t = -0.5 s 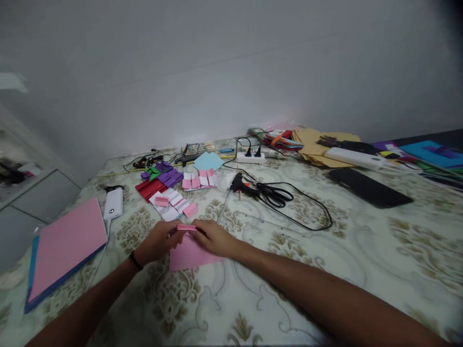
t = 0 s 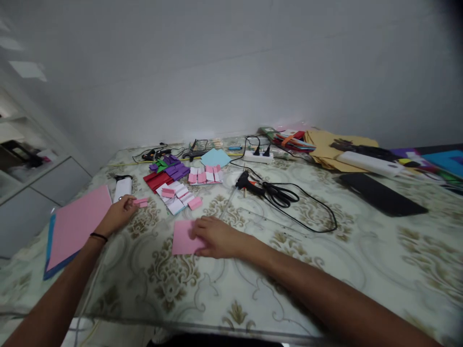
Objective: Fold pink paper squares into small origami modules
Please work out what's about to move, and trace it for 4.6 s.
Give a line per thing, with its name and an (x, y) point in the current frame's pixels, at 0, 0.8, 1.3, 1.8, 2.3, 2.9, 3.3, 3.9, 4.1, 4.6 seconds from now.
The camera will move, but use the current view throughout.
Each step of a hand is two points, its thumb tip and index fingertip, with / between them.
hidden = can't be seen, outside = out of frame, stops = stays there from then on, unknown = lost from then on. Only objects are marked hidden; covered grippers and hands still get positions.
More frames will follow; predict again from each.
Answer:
small pink paper sheet: (190, 237) (194, 216) (191, 218) (200, 237) (192, 216) (195, 220) (195, 219) (194, 223) stops
left hand: (137, 204)/(134, 205) (187, 218)/(186, 224) (187, 217)/(189, 206) (197, 239)/(204, 218) (179, 216)/(186, 201) (187, 222)/(185, 227) (185, 221)/(181, 223) (186, 221)/(180, 223) (185, 222)/(178, 223) (181, 220)/(186, 212)
right hand: (197, 253)/(192, 238) (208, 213)/(206, 213) (215, 264)/(203, 238) (213, 251)/(201, 237) (205, 223)/(205, 234) (206, 222)/(203, 228) (207, 221)/(212, 228) (205, 221)/(212, 226) (205, 222)/(213, 227) (210, 221)/(211, 211)

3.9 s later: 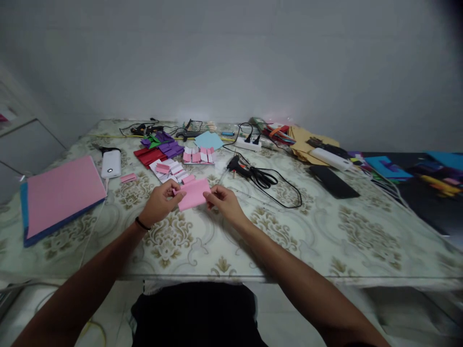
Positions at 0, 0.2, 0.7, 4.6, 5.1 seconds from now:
small pink paper sheet: (193, 194) (193, 194) (191, 193) (182, 208) (182, 208)
left hand: (185, 193)/(179, 194) (184, 194)/(176, 195) (180, 191)/(184, 185) (149, 307)/(168, 304) unknown
right hand: (204, 193)/(208, 199) (204, 193)/(209, 199) (207, 194)/(208, 186) (232, 289)/(210, 291) (241, 340)/(224, 317)

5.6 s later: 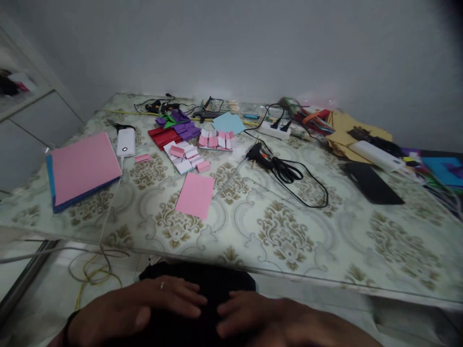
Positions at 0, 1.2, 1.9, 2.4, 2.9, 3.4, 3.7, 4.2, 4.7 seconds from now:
small pink paper sheet: (195, 195) (196, 195) (191, 196) (201, 175) (202, 174) (204, 172) (206, 174) (202, 164) (212, 163)
left hand: (151, 321)/(191, 313) (193, 186)/(195, 174) (190, 181)/(187, 154) (197, 165)/(197, 163) (198, 163)/(197, 161) (198, 163)/(196, 159) (196, 166)/(194, 158) (190, 161)/(186, 153) (190, 181)/(197, 160)
right hand: outside (202, 194)/(205, 173) (203, 187)/(195, 168) (220, 163)/(218, 145) (214, 178)/(206, 172) (213, 177)/(207, 174) (217, 174)/(211, 171) (217, 180)/(209, 165) (238, 164)/(232, 168)

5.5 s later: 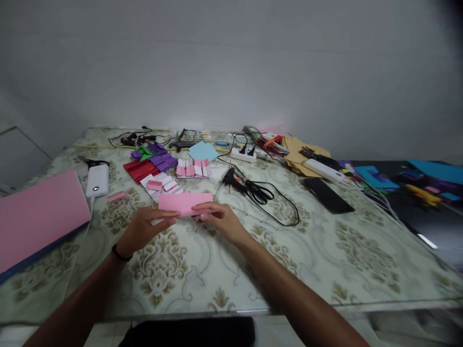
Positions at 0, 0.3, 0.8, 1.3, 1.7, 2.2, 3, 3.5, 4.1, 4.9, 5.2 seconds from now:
small pink paper sheet: (185, 203) (193, 205) (192, 213) (191, 213) (189, 217) (191, 217) (192, 227) (190, 222) (190, 230) stops
left hand: (174, 220)/(178, 214) (174, 214)/(176, 219) (178, 216)/(181, 209) (177, 214)/(181, 209) (179, 217)/(184, 211) (180, 218)/(185, 213) (194, 229)/(197, 235) (190, 220)/(190, 230) (193, 225)/(193, 234) (197, 228)/(199, 224) (197, 230)/(198, 227)
right hand: (199, 216)/(194, 211) (205, 209)/(199, 216) (203, 213)/(199, 223) (205, 209)/(199, 219) (203, 213)/(201, 226) (202, 212)/(201, 223) (199, 217)/(199, 226) (200, 214)/(200, 219) (198, 216)/(198, 225) (198, 215)/(201, 222) (203, 210)/(204, 220)

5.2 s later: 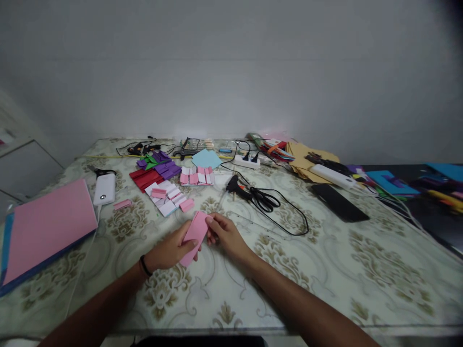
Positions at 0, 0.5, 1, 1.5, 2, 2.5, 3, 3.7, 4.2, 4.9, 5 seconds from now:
small pink paper sheet: (194, 238) (194, 242) (194, 241) (193, 248) (195, 255) (195, 253) (201, 253) stops
left hand: (200, 239)/(201, 235) (201, 239)/(203, 235) (199, 240)/(203, 232) (200, 238)/(204, 230) (196, 231)/(195, 228) (194, 228)/(192, 219) (194, 229)/(194, 221) (194, 231)/(195, 222) (193, 230)/(194, 222) stops
right hand: (206, 218)/(207, 228) (201, 223)/(205, 230) (202, 224)/(201, 222) (204, 224)/(197, 219) (201, 227)/(199, 226) (205, 224)/(198, 218) (203, 225)/(202, 233) stops

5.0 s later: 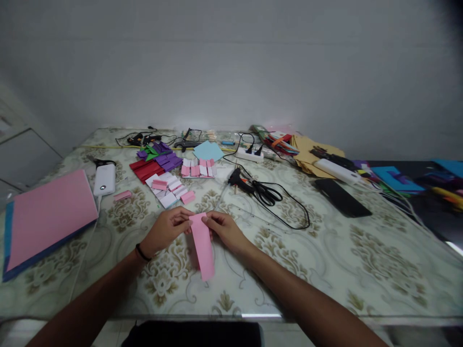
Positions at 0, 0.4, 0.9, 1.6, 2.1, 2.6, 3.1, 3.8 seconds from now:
left hand: (194, 222)/(194, 218) (193, 222)/(195, 217) (193, 223)/(195, 218) (193, 222)/(195, 217) (194, 224)/(197, 219) (194, 221)/(197, 219) (194, 221)/(196, 218) (197, 230)/(193, 236)
right hand: (202, 218)/(202, 227) (202, 217)/(203, 226) (203, 217)/(204, 225) (203, 217)/(206, 227) (203, 216)/(204, 225) (203, 216)/(207, 228) (201, 219)/(212, 231) (203, 216)/(213, 229)

